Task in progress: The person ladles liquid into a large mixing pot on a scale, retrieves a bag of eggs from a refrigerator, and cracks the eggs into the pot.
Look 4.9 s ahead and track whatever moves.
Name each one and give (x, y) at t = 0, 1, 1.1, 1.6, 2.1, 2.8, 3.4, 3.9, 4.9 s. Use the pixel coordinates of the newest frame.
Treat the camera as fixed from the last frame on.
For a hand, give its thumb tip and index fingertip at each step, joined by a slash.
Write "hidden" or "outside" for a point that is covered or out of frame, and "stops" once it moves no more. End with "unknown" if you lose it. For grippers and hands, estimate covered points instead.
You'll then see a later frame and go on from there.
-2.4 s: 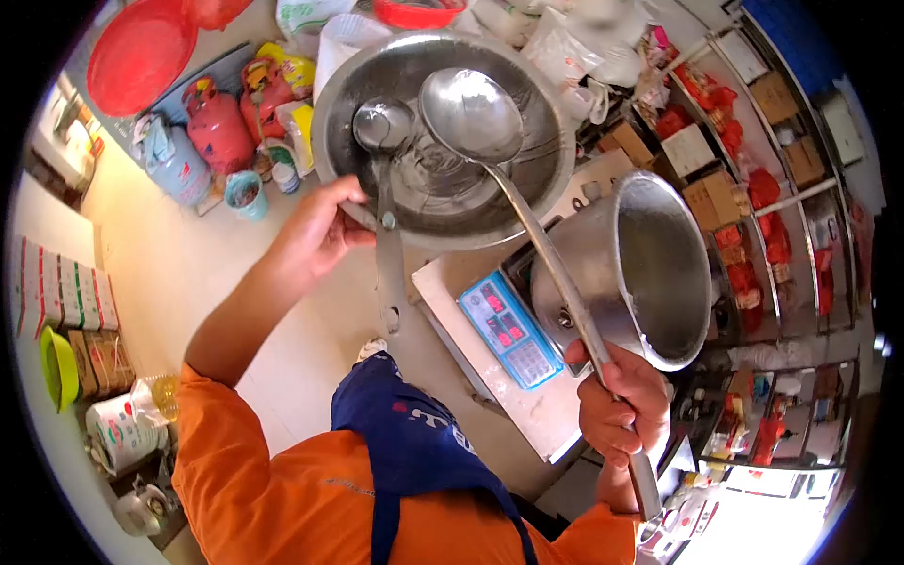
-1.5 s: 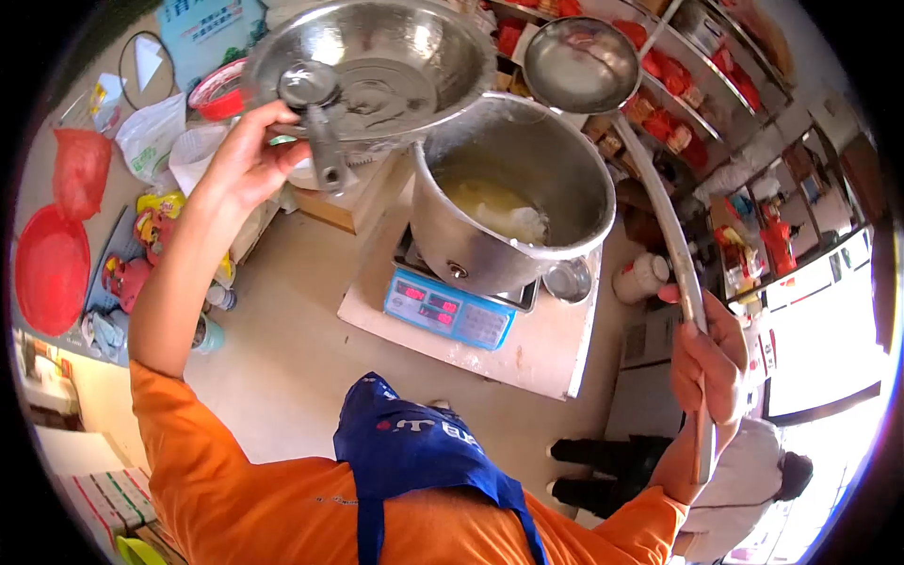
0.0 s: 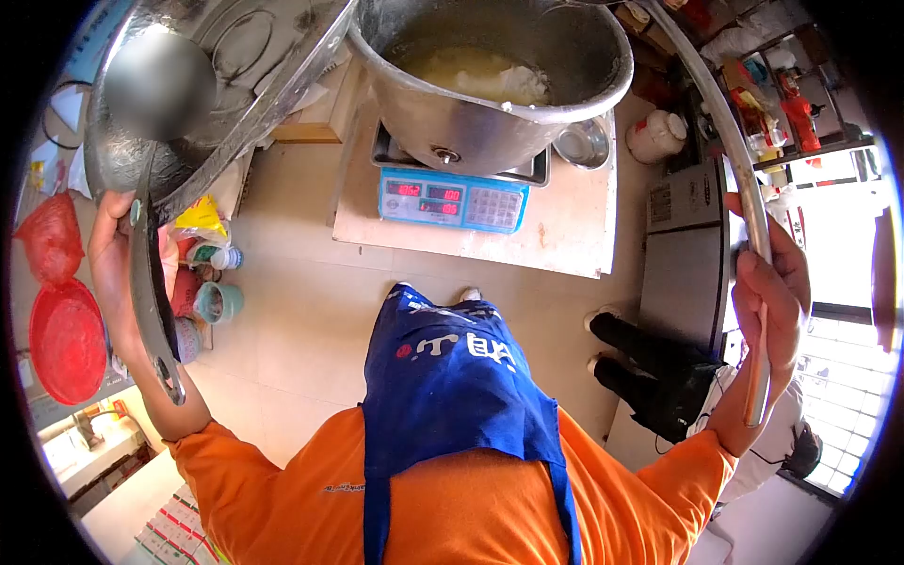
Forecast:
large long-handled steel ladle: (713, 99) (709, 84) (709, 84) (722, 80) (705, 114) (694, 109) (696, 88) (705, 86) (660, 115)
small steel ladle with flat handle: (143, 205) (142, 217) stops
right hand: (742, 253)/(737, 198) (737, 227)/(736, 173) (737, 228)/(739, 173) (741, 229)/(749, 176) (762, 214)/(725, 183) (747, 211)/(711, 172) (718, 234)/(727, 180) (721, 241)/(738, 189) (727, 224)/(691, 189)

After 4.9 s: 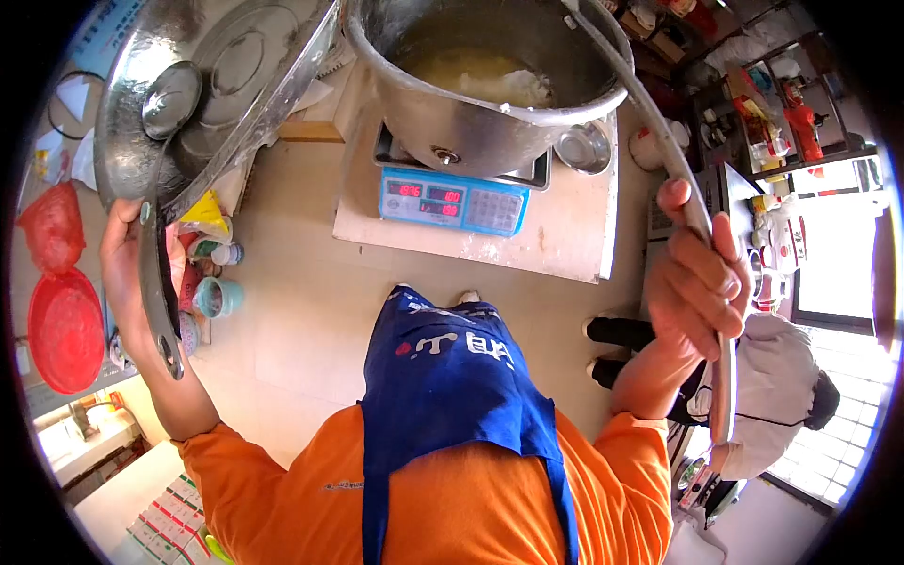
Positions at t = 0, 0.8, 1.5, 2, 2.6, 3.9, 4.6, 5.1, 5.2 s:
large stainless steel basin: (222, 78) (288, 9) (203, 227) (241, 335) (244, 319) outside outside stops
large long-handled steel ladle: (647, 110) (799, 58) (357, 292) (315, 386) (269, 368) (753, 82) (751, 111) (758, 119) (761, 118)
small steel ladle with flat handle: (151, 202) (214, 86) (228, 352) (277, 407) (266, 385) (214, 79) (174, 87) stops
left hand: (131, 205)/(145, 191) (184, 89)/(188, 100) (221, 370)/(221, 355) (266, 414)/(272, 418) (254, 395)/(259, 396) (180, 89)/(193, 92) (138, 102)/(149, 102) stops
right hand: (716, 215)/(678, 179) (833, 158)/(749, 70) (445, 397)/(399, 365) (389, 437)/(372, 418) (363, 440)/(343, 417) (771, 259)/(770, 181) (758, 297)/(772, 225) (758, 306)/(779, 233) (761, 310)/(782, 236)

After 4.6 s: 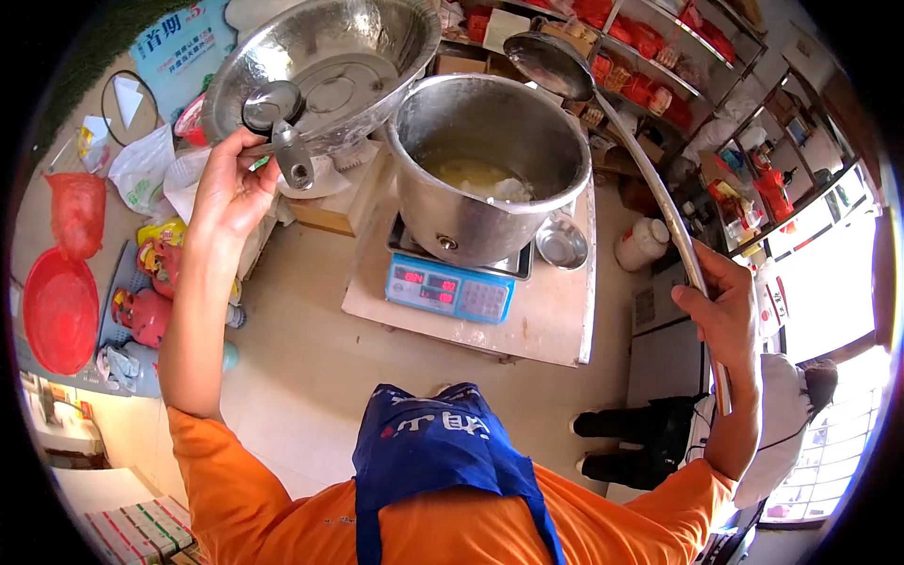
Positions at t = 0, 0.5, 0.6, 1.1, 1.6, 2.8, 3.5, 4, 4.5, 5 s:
large stainless steel basin: (323, 76) (323, 78) (323, 79) (320, 82) (283, 121) (295, 127) (283, 139) (307, 120) (349, 78) (338, 90)
large long-handled steel ladle: (647, 167) (652, 169) (653, 168) (664, 158) (721, 138) (617, 156) (594, 186) (559, 177) (631, 136) (356, 195)
small steel ladle with flat handle: (282, 131) (282, 128) (281, 129) (283, 130) (263, 139) (247, 181) (239, 189) (253, 186) (305, 134) (283, 168)
left hand: (256, 129)/(262, 133) (253, 132)/(259, 135) (253, 132)/(258, 135) (258, 129)/(259, 133) (241, 140)/(268, 133) (229, 178)/(241, 191) (225, 190)/(239, 199) (232, 184)/(242, 186) (277, 132)/(277, 141) (265, 161)/(273, 173)
right hand: (680, 293)/(683, 242) (681, 298)/(691, 246) (684, 300)/(693, 246) (691, 297)/(702, 244) (735, 276)/(753, 230) (651, 259)/(655, 213) (641, 238)/(599, 224) (612, 231)/(576, 209) (670, 201)/(616, 185) (368, 172)/(332, 231)

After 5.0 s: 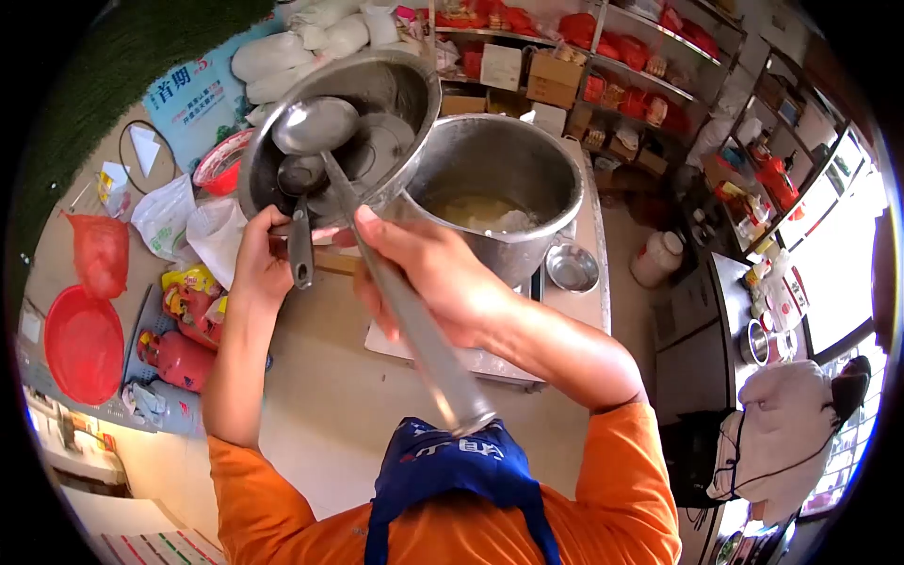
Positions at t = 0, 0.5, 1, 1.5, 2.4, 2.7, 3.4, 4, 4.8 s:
large stainless steel basin: (342, 144) (285, 243) (275, 301) (289, 327) (329, 381) (391, 411) (514, 427) (576, 433) (582, 443)
large long-handled steel ladle: (360, 233) (281, 336) (288, 371) (303, 385) (321, 436) (381, 464) (472, 473) (530, 465) (539, 472)
small steel ladle with flat handle: (301, 215) (249, 330) (254, 366) (274, 384) (297, 424) (357, 455) (460, 460) (528, 446) (534, 456)
left hand: (285, 209)/(292, 220) (238, 318)/(239, 320) (241, 374)/(239, 375) (264, 390)/(261, 394) (284, 424)/(295, 411) (344, 460)/(353, 442) (456, 457)/(464, 452) (520, 442)/(527, 438) (527, 451)/(531, 448)
right hand: (367, 213)/(343, 263) (413, 209)/(394, 186) (359, 253)/(334, 242) (380, 332)/(351, 316) (424, 420)/(406, 388) (483, 483)/(477, 461) (627, 542)/(638, 528) outside/(671, 562) (632, 560)/(660, 553)

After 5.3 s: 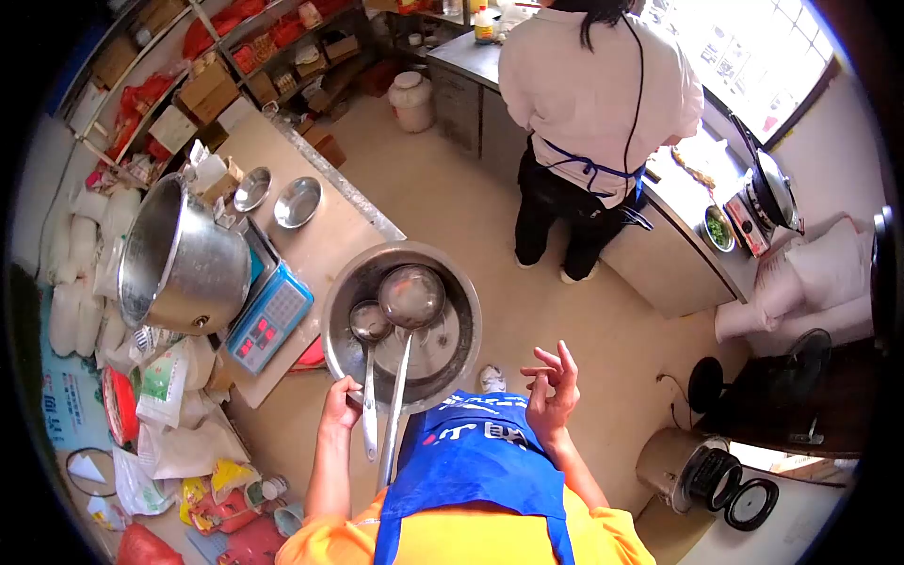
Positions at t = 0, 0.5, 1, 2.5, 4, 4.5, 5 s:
large stainless steel basin: (401, 326) (400, 331) (362, 385) outside outside outside outside
large long-handled steel ladle: (398, 388) (401, 395) (391, 445) outside outside outside outside
small steel ladle with flat handle: (369, 377) (370, 384) (361, 448) outside outside outside hidden
left hand: (353, 383)/(359, 382) (357, 389)/(361, 385) (350, 456)/(353, 455) outside outside outside unknown
right hand: (545, 373)/(562, 343) (535, 367)/(550, 334) (500, 336)/(497, 303) outside outside outside unknown

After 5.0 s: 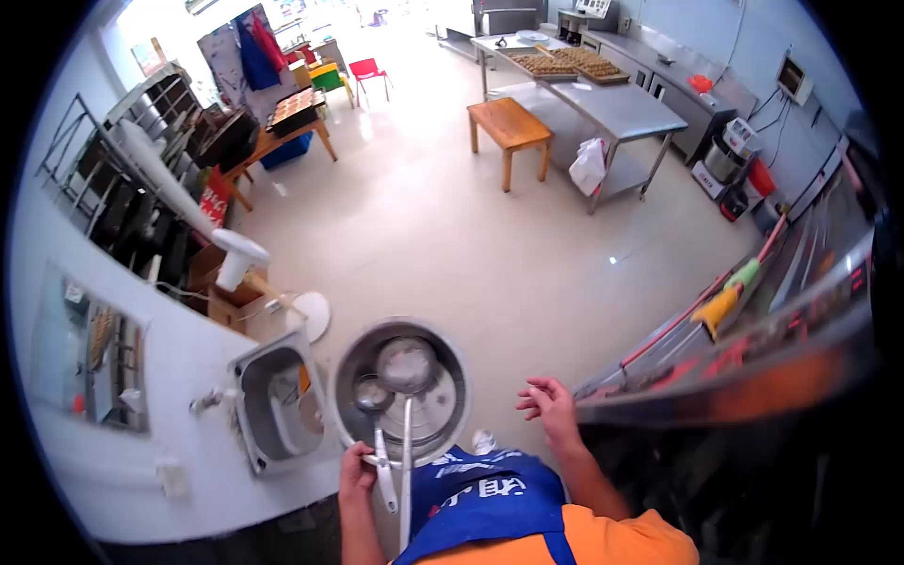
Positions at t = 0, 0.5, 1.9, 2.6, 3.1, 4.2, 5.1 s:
large stainless steel basin: (400, 393) (376, 212) (408, 33) (465, 7) (507, 2) (549, 3) (551, 17)
large long-handled steel ladle: (407, 441) (373, 245) (399, 39) (453, 10) (496, 5) (541, 5) (551, 20)
small steel ladle with flat handle: (380, 442) (353, 241) (393, 36) (451, 7) (495, 3) (540, 3) (546, 18)
left hand: (367, 451)/(364, 451) (344, 244)/(341, 244) (388, 36)/(387, 35) (447, 6)/(448, 6) (492, 2)/(492, 2) (539, 2)/(538, 2) (544, 16)/(545, 19)
right hand: (533, 389)/(527, 381) (445, 191)/(445, 191) (447, 27)/(449, 28) (482, 4)/(483, 4) (505, 11)/(507, 13) (552, 1)/(556, 3) (556, 2)/(560, 4)

